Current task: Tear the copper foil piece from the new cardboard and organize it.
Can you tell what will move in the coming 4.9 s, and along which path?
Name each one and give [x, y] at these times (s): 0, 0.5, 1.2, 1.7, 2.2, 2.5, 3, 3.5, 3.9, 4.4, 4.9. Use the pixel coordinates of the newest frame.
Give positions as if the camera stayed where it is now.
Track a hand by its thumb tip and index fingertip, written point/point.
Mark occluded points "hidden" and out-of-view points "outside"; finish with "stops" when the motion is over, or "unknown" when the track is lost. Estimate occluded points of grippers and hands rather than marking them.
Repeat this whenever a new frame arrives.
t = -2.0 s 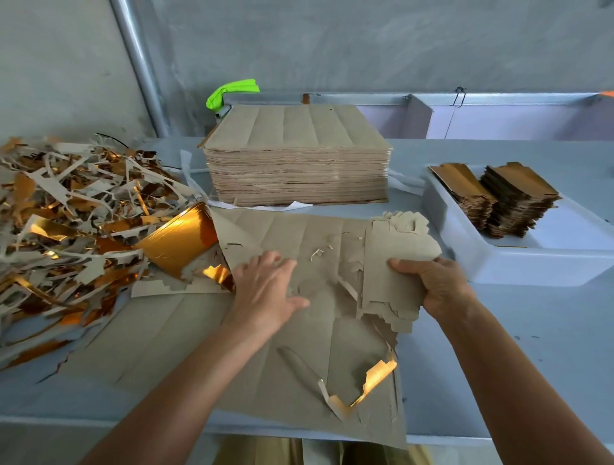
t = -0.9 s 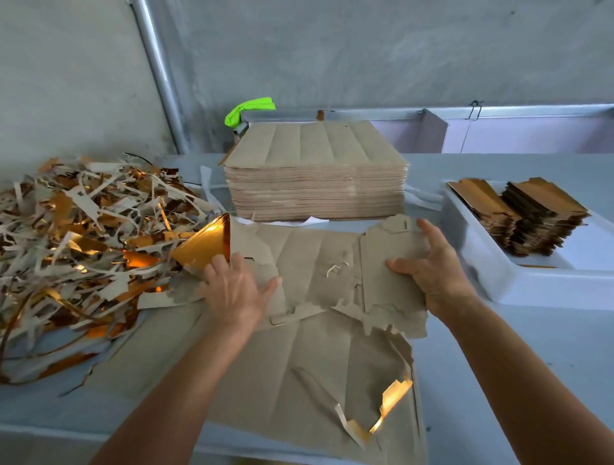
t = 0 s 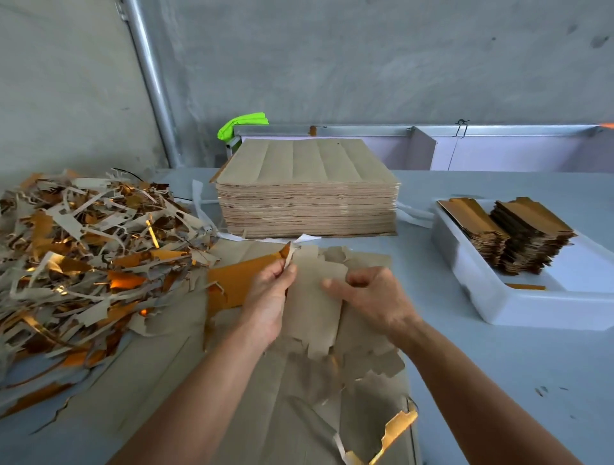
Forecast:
bunch of copper foil cardboard pieces: [363, 321] [366, 315] [409, 280] [372, 321] [367, 323] [368, 316] [375, 306] [372, 311] [362, 309] [386, 293] [448, 275]
folded copper foil cardboard section: [286, 292] [236, 265] [254, 268] [305, 254] [314, 268] [317, 268] [333, 286] [334, 289] [333, 292] [264, 225] [257, 255]
left hand: [298, 267]/[309, 263] [268, 263]/[275, 264] [254, 265]/[252, 283] [298, 272]/[300, 269] [303, 289]/[310, 284] [306, 286]/[316, 282] [324, 309]/[335, 306] [318, 307]/[319, 317] [318, 260]/[322, 291] [270, 255]/[270, 257] [245, 281]/[249, 281]
right hand: [323, 279]/[346, 304] [353, 285]/[364, 302] [422, 267]/[426, 258] [363, 293]/[346, 285] [366, 290]/[377, 245] [370, 288]/[391, 265] [370, 281]/[373, 263] [367, 282]/[362, 285] [361, 293]/[358, 282] [387, 282]/[394, 275] [447, 268]/[448, 258]

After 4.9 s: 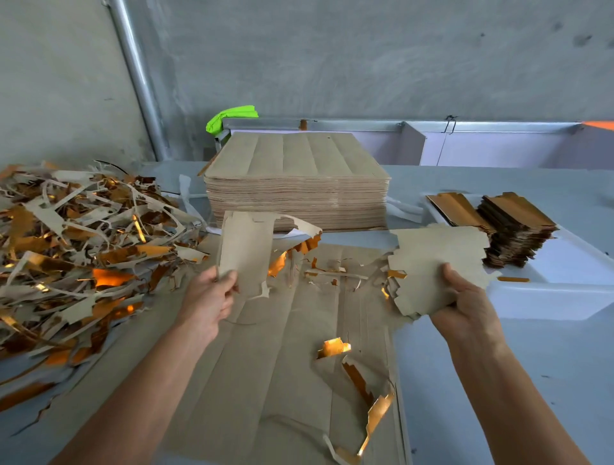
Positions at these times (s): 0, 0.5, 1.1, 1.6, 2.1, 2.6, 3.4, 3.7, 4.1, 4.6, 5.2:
bunch of copper foil cardboard pieces: [436, 268] [390, 268] [424, 268] [351, 312] [340, 305] [337, 308] [360, 282] [372, 269] [420, 262] [444, 265] [436, 273]
folded copper foil cardboard section: [248, 249] [304, 251] [288, 257] [317, 264] hidden hidden hidden hidden hidden hidden hidden
copper foil waste strip: [377, 414] [377, 414] [377, 414] [377, 414] [377, 414] [377, 414] [388, 434] [382, 445] [366, 433] outside [342, 311]
left hand: [235, 276]/[239, 276] [310, 284]/[326, 275] [291, 279]/[292, 293] [307, 277]/[298, 304] [316, 268]/[295, 259] [301, 233]/[298, 238] [317, 259]/[298, 268] [321, 298]/[315, 307] [236, 247]/[244, 263] [331, 418]/[350, 369] [346, 297]/[351, 265]
right hand: [435, 261]/[437, 251] [388, 257]/[392, 245] [426, 257]/[431, 248] [342, 284]/[335, 275] [344, 289]/[335, 283] [342, 299]/[332, 296] [364, 269]/[363, 263] [379, 259]/[379, 252] [421, 252]/[419, 245] [447, 257]/[448, 248] [440, 270]/[435, 259]

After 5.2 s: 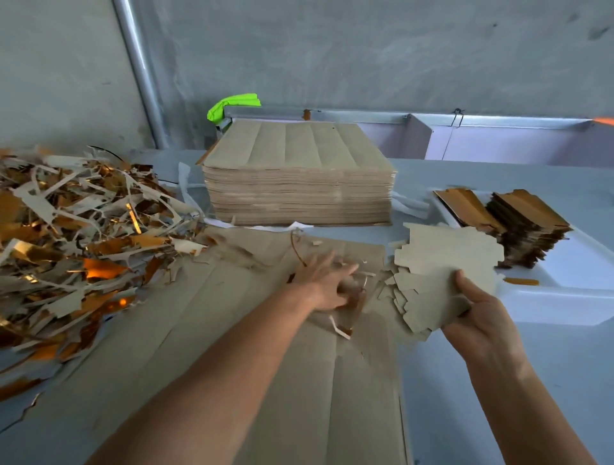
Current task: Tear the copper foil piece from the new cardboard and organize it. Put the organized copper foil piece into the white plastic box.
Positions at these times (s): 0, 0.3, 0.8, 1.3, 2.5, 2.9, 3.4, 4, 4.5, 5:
bunch of copper foil cardboard pieces: [443, 273] [399, 272] [334, 271] [325, 267] [321, 298] [318, 302] [311, 299] [328, 292] [331, 282] [335, 303]
copper foil waste strip: [343, 312] [259, 253] [237, 271] [212, 292] stops
left hand: [348, 295]/[353, 262] [247, 262]/[252, 257] [311, 210]/[291, 210] [311, 274]/[307, 260] [321, 325]/[313, 289] [310, 257]/[289, 224] [288, 239]/[282, 243] [168, 228]/[165, 232] [324, 312]/[325, 292] [297, 301]/[304, 297]
right hand: [447, 270]/[442, 258] [406, 263]/[402, 251] [342, 267]/[335, 254] [333, 260]/[331, 238] [333, 315]/[330, 291] [322, 305]/[327, 293] [319, 301]/[324, 290] [331, 300]/[335, 278] [331, 295]/[331, 279] [352, 302]/[349, 295]

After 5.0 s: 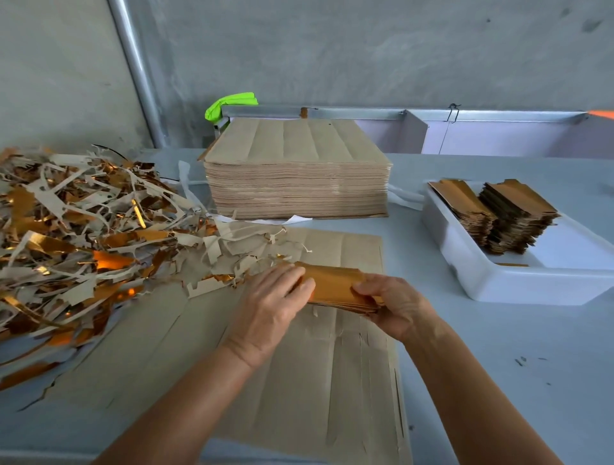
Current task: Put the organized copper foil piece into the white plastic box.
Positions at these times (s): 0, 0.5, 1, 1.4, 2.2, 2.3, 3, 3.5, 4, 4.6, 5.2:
bunch of copper foil cardboard pieces: [334, 288] [329, 285] [320, 312] [322, 310] [320, 296] [322, 289] [346, 275] [431, 229] [516, 207] [522, 253] [516, 261]
left hand: [298, 286]/[304, 283] [305, 283]/[300, 262] [310, 295]/[301, 276] [291, 280]/[294, 276] [295, 292]/[293, 277] [295, 289]/[292, 278] [319, 289]/[315, 267] [404, 238]/[396, 214] [491, 204]/[478, 184] [486, 240]/[485, 229] [474, 236]/[485, 242]
right hand: [350, 286]/[348, 280] [356, 282]/[354, 261] [355, 275]/[352, 306] [365, 285]/[343, 298] [376, 271]/[351, 282] [375, 276]/[357, 279] [389, 290]/[383, 280] [476, 246]/[476, 235] [565, 222]/[562, 211] [567, 261]/[560, 251] [561, 263]/[547, 256]

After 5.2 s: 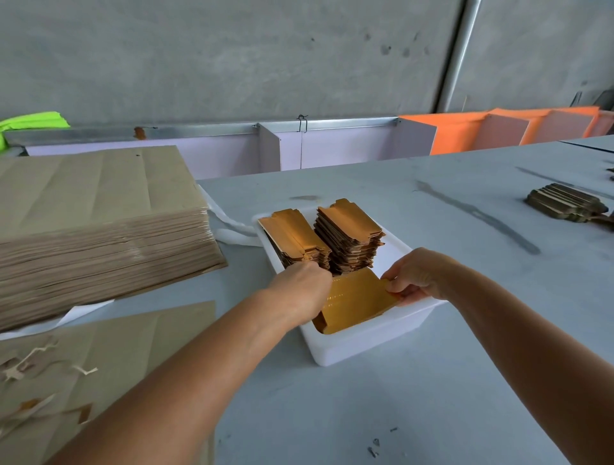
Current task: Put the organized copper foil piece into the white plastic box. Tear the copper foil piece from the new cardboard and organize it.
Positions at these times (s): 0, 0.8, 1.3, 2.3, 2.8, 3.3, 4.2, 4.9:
bunch of copper foil cardboard pieces: [355, 299] [352, 309] [345, 310] [341, 314] stops
copper foil waste strip: outside outside outside outside [42, 351] hidden hidden hidden
large die-cut cardboard sheet: [86, 374] [86, 374] [86, 374] [86, 374] [86, 374] [86, 374] [86, 374] [107, 450]
left hand: [306, 287]/[319, 289] [327, 296]/[327, 303] [318, 293]/[322, 311] outside outside outside outside outside
right hand: [392, 293]/[381, 284] [372, 299]/[383, 298] [365, 289]/[365, 287] outside outside outside outside outside/[228, 450]

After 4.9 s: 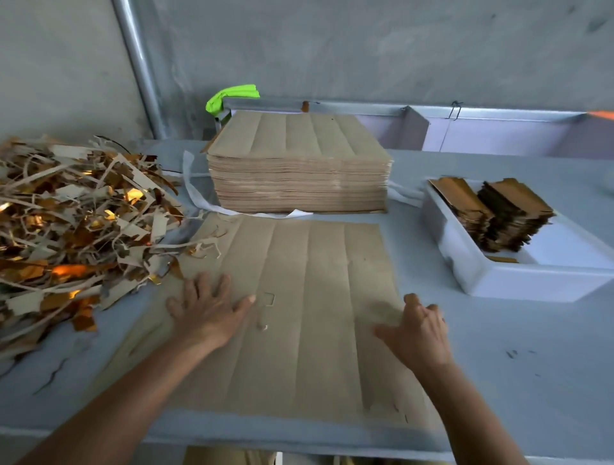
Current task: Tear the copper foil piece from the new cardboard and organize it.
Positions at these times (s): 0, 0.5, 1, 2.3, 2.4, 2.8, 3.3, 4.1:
large die-cut cardboard sheet: [278, 312] [303, 312] [303, 315] [290, 303] [292, 304] [304, 306] stops
left hand: [248, 291]/[225, 269] [280, 285]/[251, 272] [248, 288]/[234, 271] [381, 292]/[380, 299] [383, 290]/[382, 298] [423, 333]/[386, 321] [371, 322]/[375, 332] [378, 316]/[383, 324]
right hand: [373, 327]/[401, 310] [405, 316]/[424, 304] [425, 298]/[426, 294] [409, 269]/[405, 272] [405, 279]/[400, 282] [391, 323]/[388, 325] [442, 319]/[437, 327] [403, 318]/[399, 306]

